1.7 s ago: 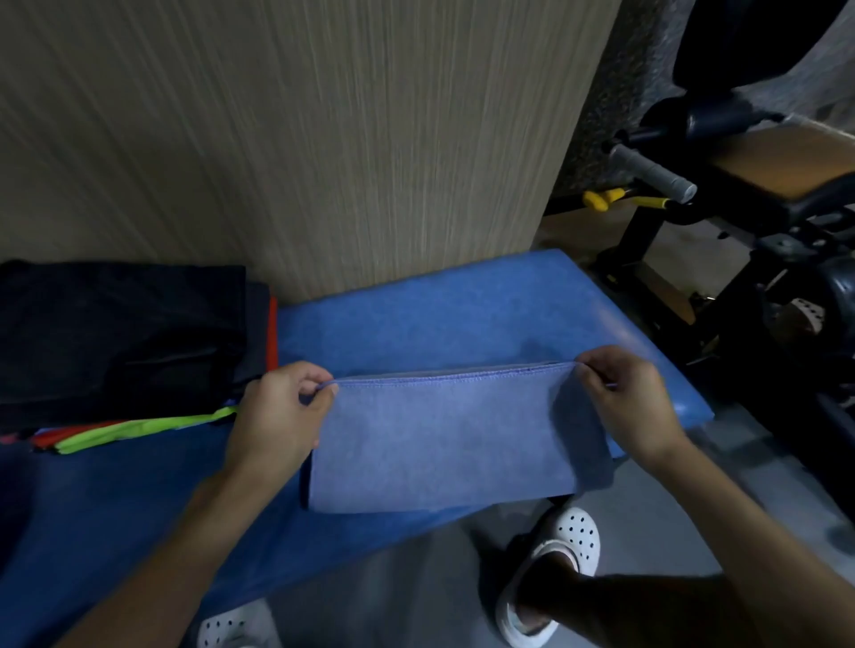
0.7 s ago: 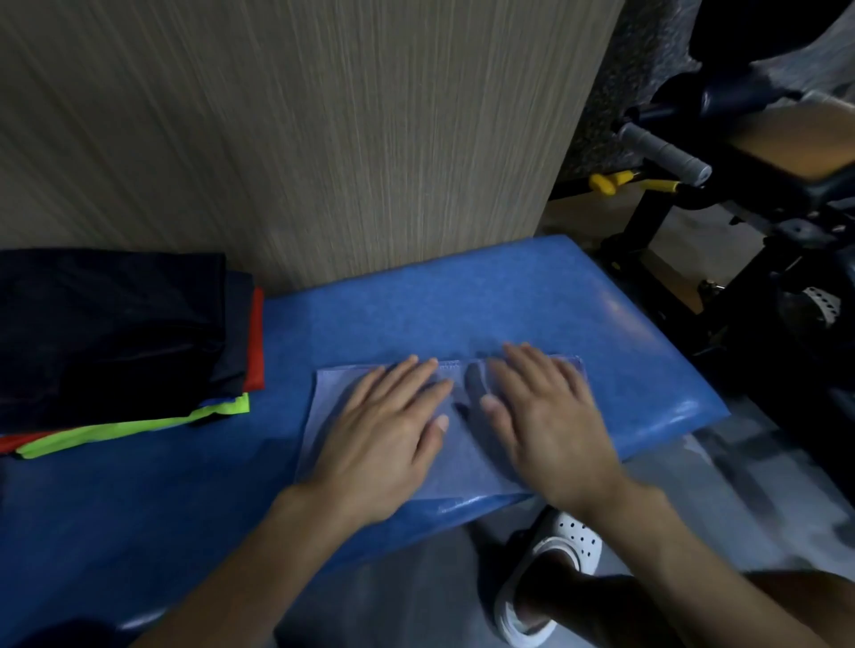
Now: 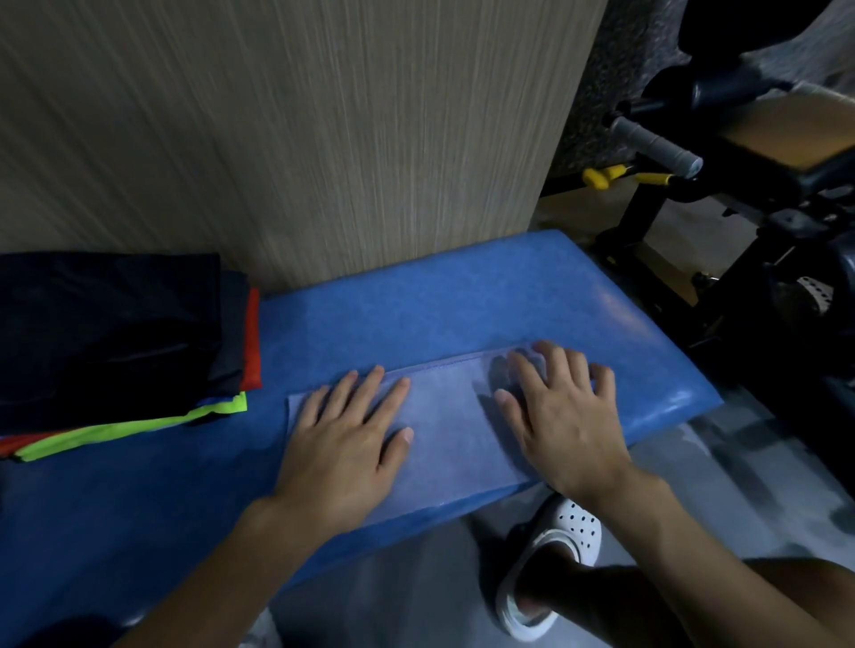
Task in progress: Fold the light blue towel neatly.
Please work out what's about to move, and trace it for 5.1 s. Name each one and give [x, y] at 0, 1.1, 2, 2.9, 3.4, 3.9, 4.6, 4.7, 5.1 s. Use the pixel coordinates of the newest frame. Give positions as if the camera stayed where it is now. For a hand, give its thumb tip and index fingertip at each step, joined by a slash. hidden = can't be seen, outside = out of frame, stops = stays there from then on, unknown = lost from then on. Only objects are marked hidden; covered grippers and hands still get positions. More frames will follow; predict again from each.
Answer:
light blue towel: [444, 434] [396, 461] [399, 452] [408, 460] [407, 465] [410, 463] [410, 465] [411, 461] [394, 444]
left hand: [401, 432]/[396, 390] [357, 397]/[343, 413] [356, 352]/[359, 345] [343, 384]/[340, 380] [325, 401]/[333, 398] [369, 402]/[348, 351] [363, 427]/[350, 389] [356, 408]/[339, 371] [356, 437]/[355, 388]
right hand: [505, 393]/[520, 375] [413, 397]/[405, 376] [432, 350]/[433, 351] [461, 382]/[451, 376] [455, 394]/[446, 394] [441, 396]/[443, 342] [441, 400]/[441, 376] [441, 391]/[445, 371] [422, 406]/[441, 379]

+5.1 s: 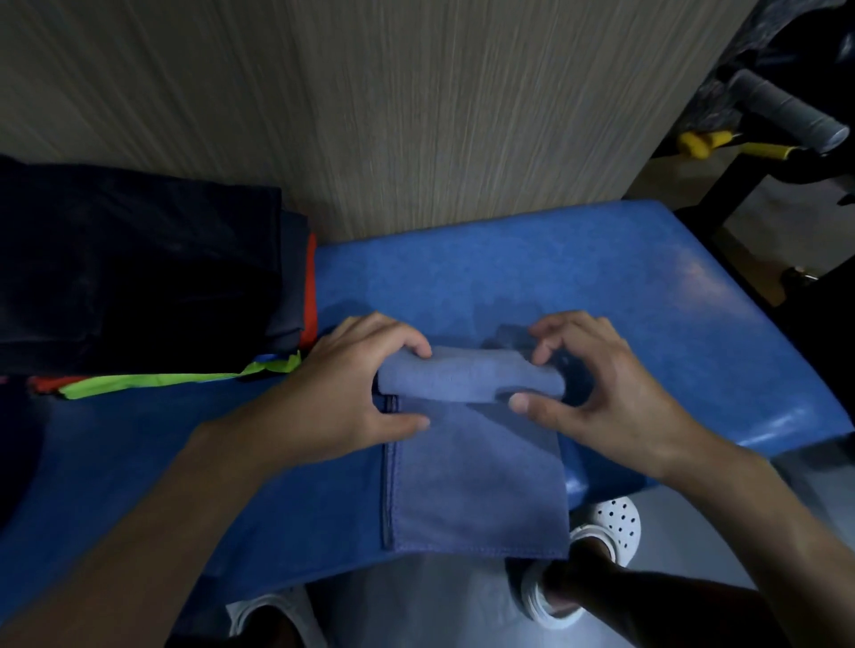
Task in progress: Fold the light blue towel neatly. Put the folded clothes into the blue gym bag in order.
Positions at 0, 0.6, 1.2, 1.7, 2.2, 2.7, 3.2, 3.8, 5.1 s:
light blue towel: [473, 434] [476, 438] [486, 431] [495, 436] [256, 444] outside [49, 499] stops
navy blue gym bag: [16, 448] [16, 448] [16, 448] [16, 448] [16, 448] [16, 448] [16, 448] outside outside
left hand: [430, 421]/[430, 363] [440, 414]/[443, 348] [466, 426]/[464, 407] [490, 472]/[499, 379] [256, 469]/[252, 393] outside outside outside unknown
right hand: [515, 397]/[533, 366] [520, 418]/[512, 351] [516, 426]/[526, 392] [516, 466]/[505, 364] [273, 458]/[340, 348] [13, 520]/[50, 431] outside outside outside

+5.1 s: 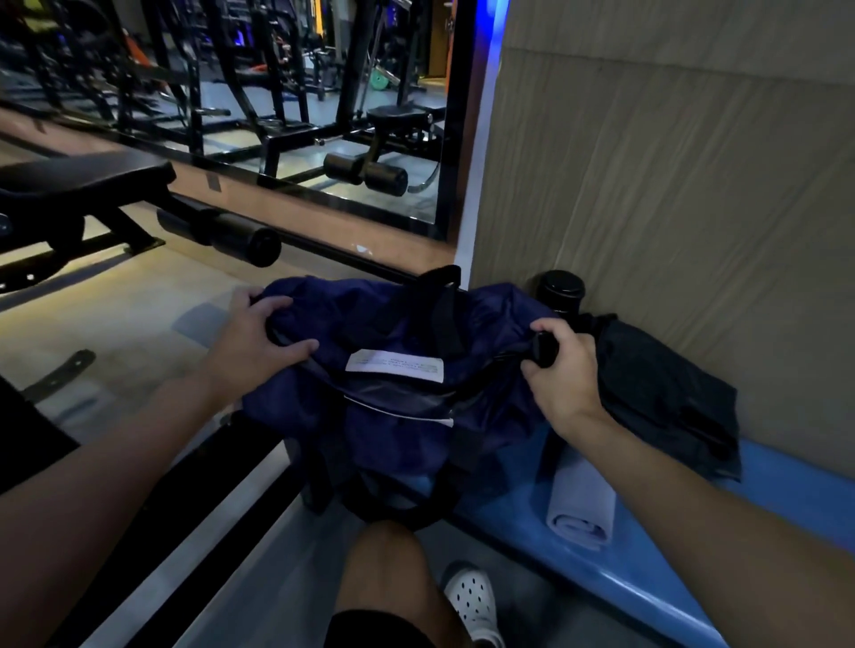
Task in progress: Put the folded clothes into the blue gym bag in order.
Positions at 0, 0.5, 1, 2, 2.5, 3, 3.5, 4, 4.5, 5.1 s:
navy blue gym bag: [398, 374] [463, 315] [778, 402] outside outside outside stops
left hand: [314, 346]/[289, 302] [393, 251]/[359, 188] [773, 323]/[734, 246] outside outside [672, 416]/[660, 404] [674, 408]/[662, 378] [665, 413]/[655, 382] [667, 412]/[656, 380] [677, 390]/[665, 354]
right hand: [532, 364]/[530, 327] [707, 322]/[721, 258] outside outside outside [722, 429]/[710, 399] [728, 405]/[737, 399] [695, 388]/[724, 384] [702, 383]/[716, 379] [690, 375]/[707, 349]

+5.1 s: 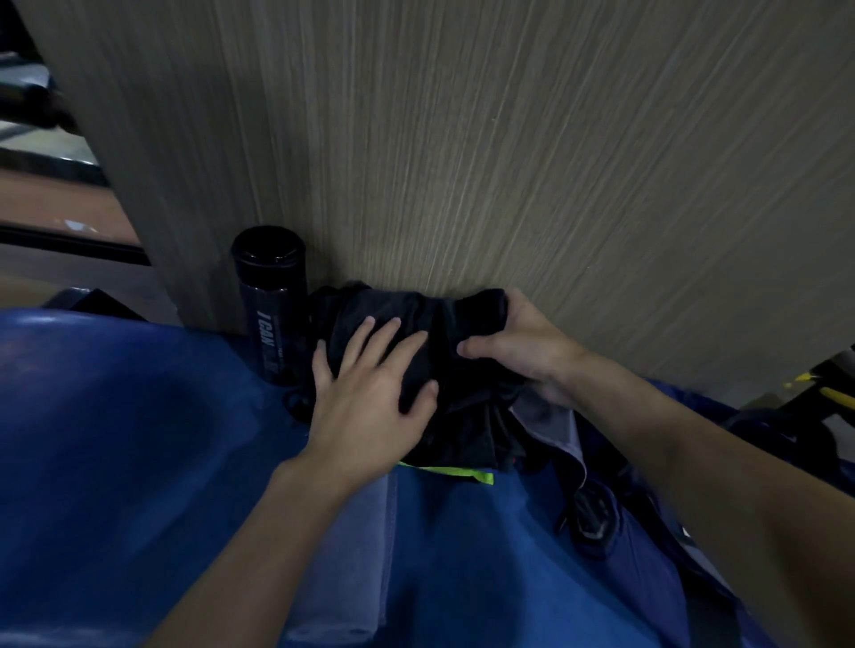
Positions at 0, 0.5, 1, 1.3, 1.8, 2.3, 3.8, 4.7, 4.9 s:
navy blue gym bag: [695, 521] [695, 521] [695, 521] [695, 521] [695, 521] [695, 521] [758, 556] outside outside
folded black garment: [421, 374] [377, 366] [381, 367] [418, 349] [813, 534] outside outside [789, 529] [744, 502]
left hand: [435, 377]/[423, 324] [377, 369]/[342, 302] [364, 365]/[333, 296] [450, 353]/[367, 263] [746, 535]/[760, 471] outside [692, 562]/[700, 537] outside/[842, 401] outside/[849, 398]
right hand: [453, 346]/[471, 305] [390, 316]/[391, 281] [379, 320]/[414, 300] [430, 302]/[452, 268] [773, 533]/[853, 384] outside outside [809, 515]/[807, 517] [767, 484]/[775, 491]

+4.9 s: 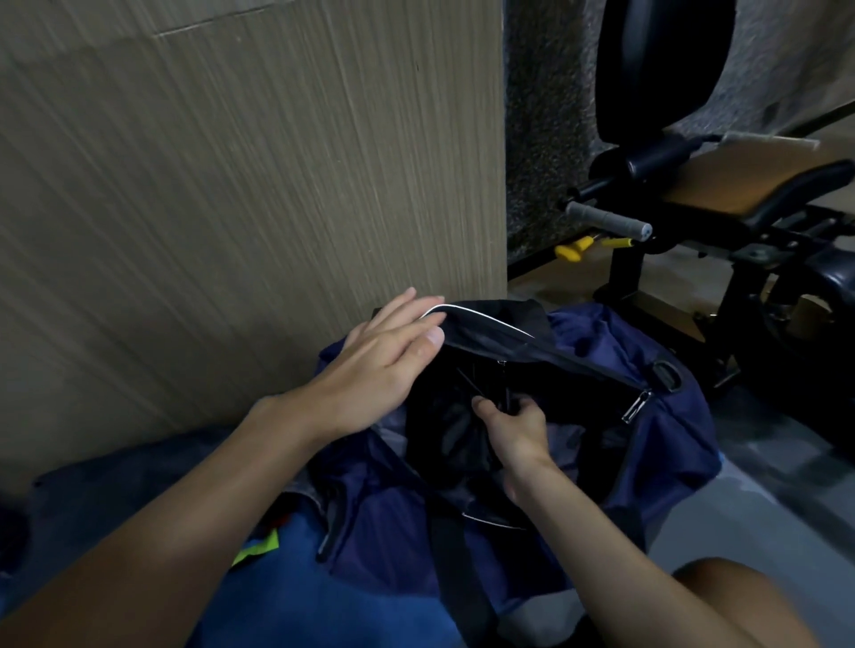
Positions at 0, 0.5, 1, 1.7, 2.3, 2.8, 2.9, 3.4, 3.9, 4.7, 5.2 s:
navy blue gym bag: [514, 448] [522, 449] [522, 454] [525, 457] [526, 466] [528, 464] [526, 465] [518, 452] [500, 427] stops
folded black garment: [457, 425] [448, 417] [433, 417] [422, 424] [422, 441] [427, 448] [427, 448] hidden hidden hidden hidden
folded dark gray garment: [114, 494] [114, 494] [114, 494] [114, 494] [114, 494] [114, 494] [114, 494] [114, 494] [114, 494] [134, 518] [122, 519]
left hand: [434, 329]/[442, 309] [401, 413]/[412, 322] [399, 426]/[390, 316] [385, 447]/[381, 331] [390, 456]/[372, 335] [382, 463]/[370, 342] [381, 465]/[371, 346] [338, 472]/[329, 385] [118, 518]/[130, 484] [123, 525]/[134, 469] [121, 525]/[132, 470]
right hand: [474, 396]/[489, 395] [436, 413]/[466, 408] [435, 418]/[455, 379] [384, 429]/[394, 394] [373, 459]/[391, 394] [376, 472]/[405, 406] [381, 470]/[411, 405] [354, 471]/[371, 466] [172, 534]/[181, 529] [213, 455]/[252, 406] [221, 430]/[235, 428]

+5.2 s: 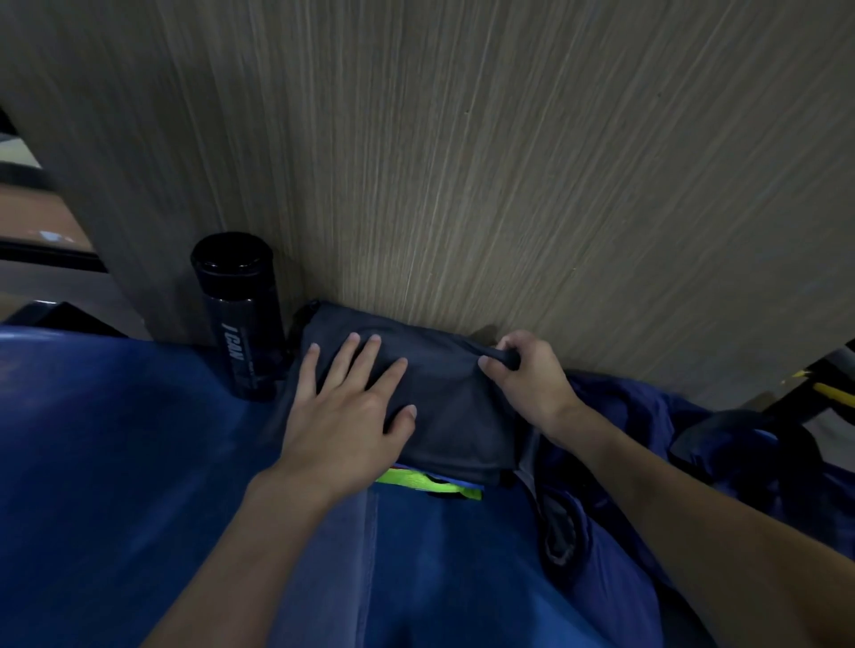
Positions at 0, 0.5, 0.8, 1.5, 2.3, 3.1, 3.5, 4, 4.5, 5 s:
navy blue gym bag: [695, 514] [695, 514] [695, 514] [695, 514] [695, 514] [695, 514] [695, 514] [695, 514] [695, 514] [673, 537]
folded dark gray garment: [407, 394] [406, 400] [416, 402] [345, 381] [411, 375] [831, 617] outside outside outside outside
left hand: [412, 402]/[402, 346] [411, 403]/[401, 349] [396, 381]/[379, 333] [346, 357]/[309, 327] [399, 372]/[361, 308] [832, 611]/[854, 572] outside outside outside [800, 619]/[769, 605]
right hand: [482, 357]/[495, 363] [458, 383]/[464, 369] [461, 388]/[473, 359] [346, 309]/[342, 278] [425, 339]/[438, 309] outside/[837, 500] outside outside outside outside

